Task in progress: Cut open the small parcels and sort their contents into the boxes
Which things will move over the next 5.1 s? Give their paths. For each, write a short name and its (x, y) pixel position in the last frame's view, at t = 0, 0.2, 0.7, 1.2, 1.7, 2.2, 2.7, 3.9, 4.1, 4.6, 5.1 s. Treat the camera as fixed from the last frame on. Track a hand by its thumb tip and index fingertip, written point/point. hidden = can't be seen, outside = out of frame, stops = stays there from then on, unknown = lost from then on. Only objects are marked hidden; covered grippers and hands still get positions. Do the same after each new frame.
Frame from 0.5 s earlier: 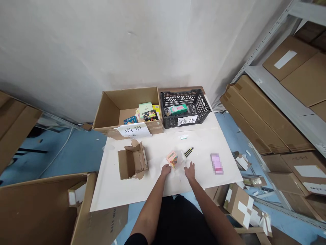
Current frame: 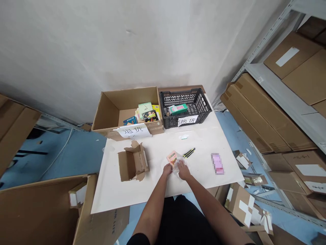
orange product packet: (172, 159) (171, 157) (169, 154) (179, 153) (182, 153) (177, 152) (177, 153) (172, 142) (174, 146) (161, 136) (143, 115)
clear plastic bag: (179, 163) (181, 163) (181, 161) (185, 180) stops
right hand: (181, 173)/(177, 163) (181, 173)/(177, 162) (182, 173)/(179, 162) (183, 159)/(184, 152) (188, 156)/(188, 153) (184, 157)/(182, 149) (184, 158)/(182, 150) (180, 157)/(177, 149) (181, 151)/(181, 142) (168, 140)/(167, 134) (160, 117)/(162, 111)

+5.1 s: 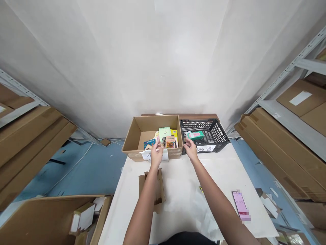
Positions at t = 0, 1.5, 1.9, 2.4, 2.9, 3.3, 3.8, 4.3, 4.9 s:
clear plastic bag: (205, 213) (196, 210) (192, 203) (157, 188) (143, 208) (157, 208) (243, 223) outside hidden
small open cardboard box: (152, 189) (152, 189) (152, 189) (152, 187) (151, 192) (161, 195) (228, 201) outside hidden
right hand: (184, 144)/(185, 138) (206, 224)/(200, 212) (194, 206)/(191, 205) (166, 193)/(168, 186) (151, 204)/(152, 202) (173, 220)/(170, 204) (244, 244)/(237, 229) outside outside

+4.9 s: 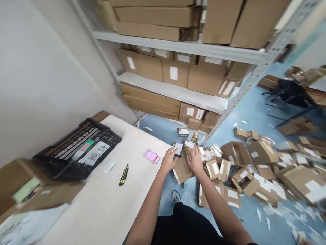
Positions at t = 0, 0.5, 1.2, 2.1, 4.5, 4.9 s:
left hand: (176, 158)/(177, 149) (113, 203)/(104, 192) outside unknown
right hand: (190, 157)/(187, 149) (128, 182)/(119, 176) outside unknown

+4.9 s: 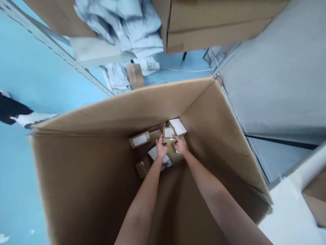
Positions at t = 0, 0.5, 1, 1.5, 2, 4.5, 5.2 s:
small taped parcel with white label: (170, 135) (184, 151) hidden outside outside outside outside
left hand: (167, 144)/(163, 135) (170, 165)/(179, 158) unknown
right hand: (175, 144)/(172, 136) (197, 168)/(188, 158) unknown

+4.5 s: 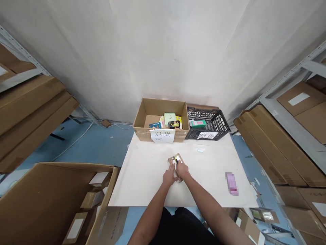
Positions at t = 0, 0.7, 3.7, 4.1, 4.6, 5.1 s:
small taped parcel with white label: (176, 165) (176, 165) (169, 164) (172, 163) (172, 169) (172, 167)
black and yellow utility knife: (177, 161) (180, 165) (180, 164) (186, 171) (188, 158) (189, 163)
left hand: (178, 179)/(175, 163) (178, 178)/(175, 162) (165, 172)/(169, 166) (166, 166)/(167, 159) (163, 175)/(167, 173) (169, 177)/(171, 169)
right hand: (175, 166)/(178, 163) (178, 178)/(180, 170) (181, 173)/(180, 164) (181, 172)/(187, 168) (181, 159)/(189, 157) (185, 164)/(191, 163)

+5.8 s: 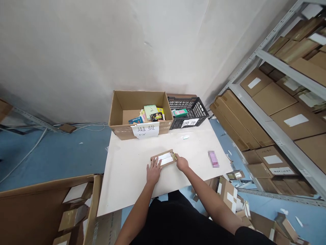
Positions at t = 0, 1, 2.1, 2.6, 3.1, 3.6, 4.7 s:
small taped parcel with white label: (163, 159) (164, 159) (157, 162) (153, 156) (157, 156) (157, 157) (164, 161)
black and yellow utility knife: (175, 157) (180, 162) (165, 164) (166, 164) (159, 152) (160, 165) (179, 161)
left hand: (160, 168)/(162, 160) (163, 166)/(161, 158) (156, 168)/(149, 161) (146, 160)/(143, 152) (161, 163)/(155, 153) (160, 162)/(153, 153) (164, 167)/(164, 158)
right hand: (178, 162)/(175, 155) (177, 163)/(183, 158) (164, 159)/(163, 163) (164, 158)/(164, 161) (158, 153)/(159, 154) (159, 166)/(160, 159) (179, 165)/(179, 158)

